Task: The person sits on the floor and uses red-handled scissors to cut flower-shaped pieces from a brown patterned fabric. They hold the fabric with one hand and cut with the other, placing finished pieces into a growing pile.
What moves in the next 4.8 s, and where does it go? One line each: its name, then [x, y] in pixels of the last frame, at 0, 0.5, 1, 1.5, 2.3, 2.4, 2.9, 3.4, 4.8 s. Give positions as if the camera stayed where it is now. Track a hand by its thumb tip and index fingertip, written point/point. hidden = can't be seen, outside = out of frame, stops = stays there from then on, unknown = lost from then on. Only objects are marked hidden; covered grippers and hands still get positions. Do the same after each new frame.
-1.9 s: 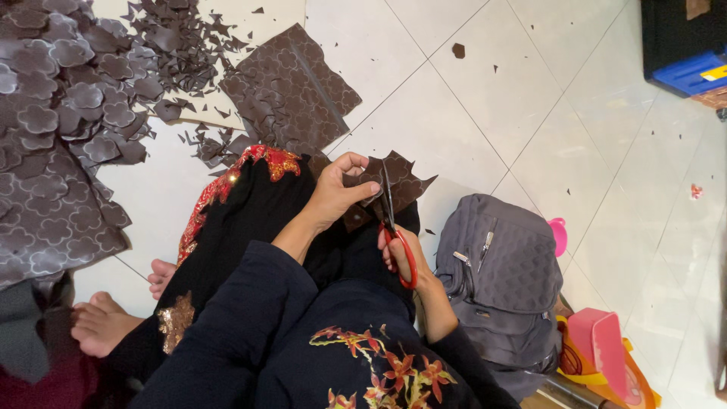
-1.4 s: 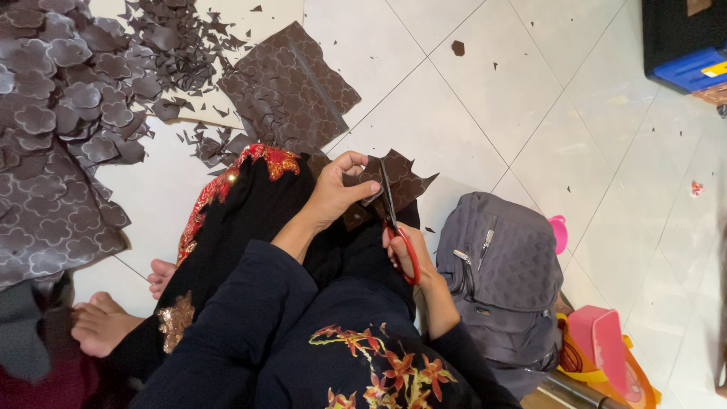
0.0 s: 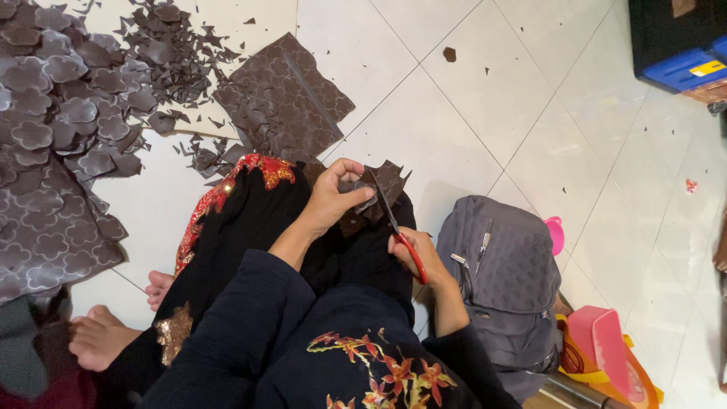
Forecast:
jagged brown fabric offcut: [391, 182] [392, 188] [391, 189] [390, 191] [386, 145] stops
left hand: [371, 192]/[366, 173] [371, 199]/[365, 168] [371, 200]/[367, 168] [372, 206]/[370, 172] [369, 198]/[363, 176] [368, 199]/[362, 172] [370, 198]/[364, 169] [369, 197]/[362, 170] [371, 200]/[371, 194]

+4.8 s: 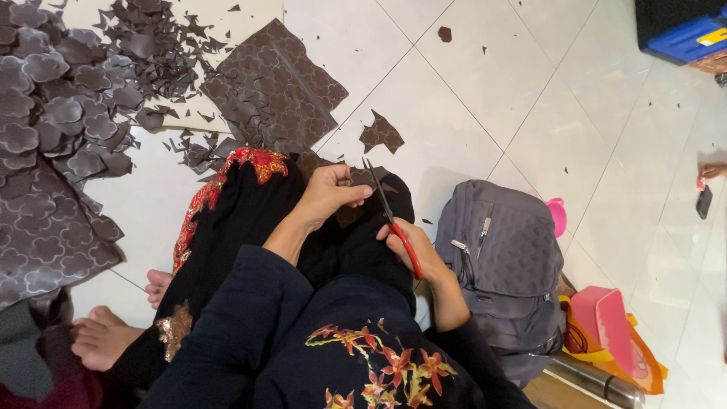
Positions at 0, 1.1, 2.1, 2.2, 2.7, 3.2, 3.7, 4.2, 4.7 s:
right hand: [387, 239]/[384, 238] [391, 238]/[387, 247] [402, 234]/[389, 240] [401, 233]/[385, 237] [395, 235]/[382, 239] [400, 236]/[396, 248] [398, 235]/[400, 251] [401, 231]/[401, 250] [393, 240]/[388, 240]

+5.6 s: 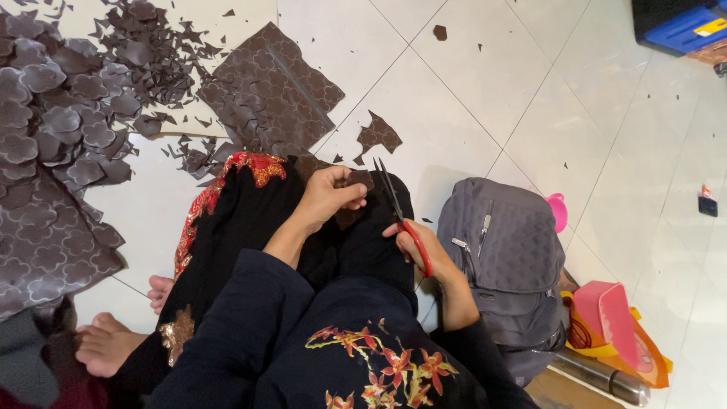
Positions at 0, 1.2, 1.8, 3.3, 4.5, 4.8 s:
left hand: [363, 188]/[361, 185] [362, 190]/[364, 188] [355, 185]/[362, 175] [55, 206]/[47, 129] outside/[426, 403] [353, 217]/[342, 180]
right hand: [399, 232]/[389, 236] [399, 232]/[388, 247] [408, 218]/[389, 241] [411, 206]/[386, 237] stops

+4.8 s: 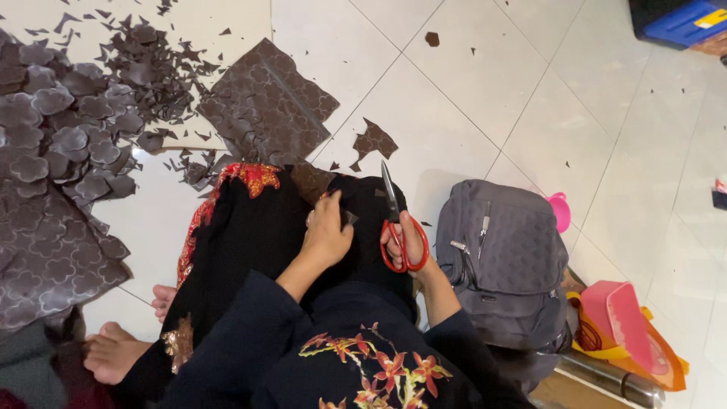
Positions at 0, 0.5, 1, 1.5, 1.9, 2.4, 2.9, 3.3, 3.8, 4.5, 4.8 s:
red-handled scissors: [396, 216] [392, 219] [381, 223] [389, 227] [385, 230] [383, 226] [387, 227] [384, 227] [381, 228] [396, 226] [402, 226]
small brown patterned fabric piece: [348, 217] [341, 196] [348, 190] [353, 189] [358, 190] stops
left hand: [353, 223]/[340, 187] [355, 196]/[353, 192] [356, 191]/[358, 184] [362, 191]/[363, 179] [366, 194]/[364, 176] [367, 194]/[362, 174] [367, 195]/[361, 175] [367, 194]/[360, 176] stops
right hand: [407, 209]/[385, 241] [396, 219]/[379, 242] [371, 235]/[370, 243] [384, 238]/[375, 241] [382, 241]/[372, 242] [382, 238]/[370, 244] [390, 237]/[379, 250] [383, 235]/[376, 249] [380, 234]/[371, 249] [396, 232]/[394, 252] [402, 234]/[404, 252]

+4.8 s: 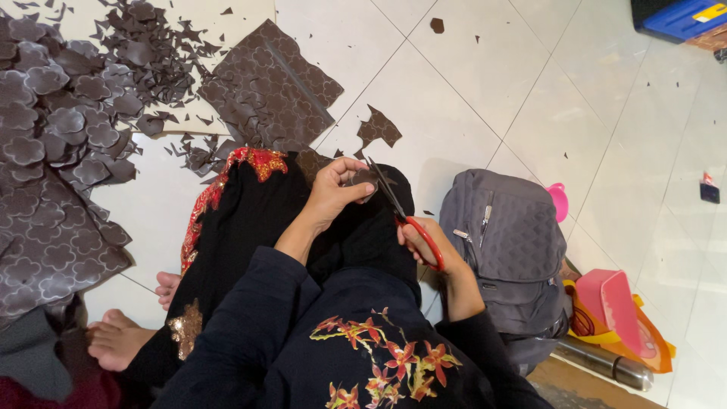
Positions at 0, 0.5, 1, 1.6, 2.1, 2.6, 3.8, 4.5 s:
red-handled scissors: [404, 217] [407, 217] [390, 213] [386, 214] [385, 213] [385, 215] [391, 217] [391, 218]
left hand: [371, 186]/[368, 170] [368, 184]/[364, 172] [360, 174]/[358, 156] [364, 176]/[360, 157] [366, 179]/[361, 157] [367, 181]/[362, 156] [368, 184]/[358, 148] [368, 182]/[361, 150]
right hand: [405, 225]/[406, 243] [409, 222]/[410, 243] [388, 223]/[378, 228] [381, 231]/[374, 229] [386, 225]/[374, 233] [397, 229]/[371, 235] [398, 226]/[387, 241] [398, 225]/[392, 245]

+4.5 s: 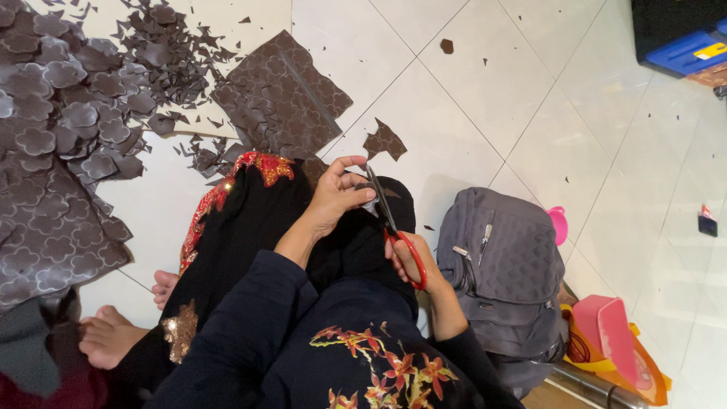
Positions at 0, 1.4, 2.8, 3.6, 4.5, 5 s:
red-handled scissors: [392, 229] [392, 222] [392, 223] [389, 215] [403, 208] [393, 211]
small brown patterned fabric piece: [367, 191] [367, 185] [368, 187] [371, 182] [347, 160] [343, 164]
left hand: [372, 193]/[366, 161] [373, 190]/[371, 177] [373, 194]/[371, 179] [365, 180]/[368, 173] [340, 164]/[340, 154] [343, 166]/[340, 155]
right hand: [399, 237]/[392, 256] [392, 231]/[381, 241] [391, 238]/[386, 246] [392, 217]/[379, 240] [419, 203]/[392, 228] [386, 215]/[375, 233]

